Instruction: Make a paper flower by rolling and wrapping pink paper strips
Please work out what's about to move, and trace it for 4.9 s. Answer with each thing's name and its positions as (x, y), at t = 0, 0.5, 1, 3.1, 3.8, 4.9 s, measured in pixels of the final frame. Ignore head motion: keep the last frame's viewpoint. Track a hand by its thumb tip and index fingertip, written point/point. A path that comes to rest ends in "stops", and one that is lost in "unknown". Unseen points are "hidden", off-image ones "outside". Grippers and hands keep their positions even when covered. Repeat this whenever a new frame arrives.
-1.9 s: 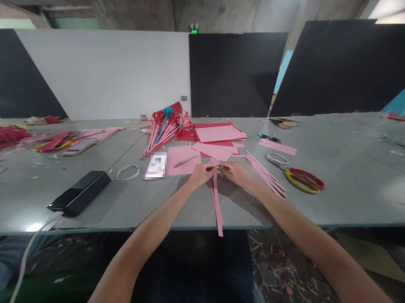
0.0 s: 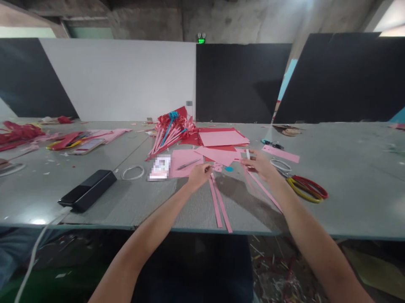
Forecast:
bunch of pink paper strips: (218, 200) (220, 203) (220, 201) (221, 205) (219, 202) (221, 208)
pink paper strip: (263, 185) (217, 200) (208, 205) (223, 211) hidden hidden
pink paper strip: (264, 174) (264, 174) (264, 174) (264, 174) hidden (273, 178)
left hand: (212, 169)/(215, 170) (216, 166)/(218, 173) (215, 175)/(218, 174) (216, 177)/(217, 181) (207, 169)/(213, 167) (214, 176)/(220, 175)
right hand: (241, 160)/(242, 152) (217, 174)/(216, 168) (220, 172)/(217, 164) (222, 176)/(219, 179) (254, 164)/(256, 146) (255, 163)/(259, 148)

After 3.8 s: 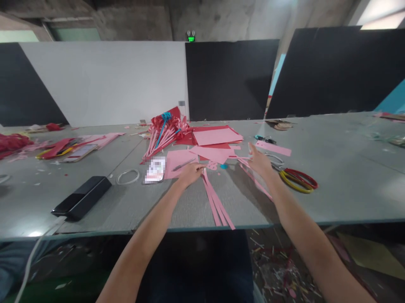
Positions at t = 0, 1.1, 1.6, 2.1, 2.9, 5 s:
pink paper strip: hidden (264, 173) (221, 191) (219, 206) (200, 205) hidden
left hand: (202, 168)/(208, 167) (209, 174)/(215, 173) (204, 162)/(210, 163) (212, 168)/(214, 173) (211, 174)/(212, 177) unknown
right hand: (247, 160)/(249, 143) (248, 159)/(251, 144) (212, 173)/(217, 157) (219, 166)/(216, 167) (215, 169)/(213, 159) (225, 161)/(221, 163)

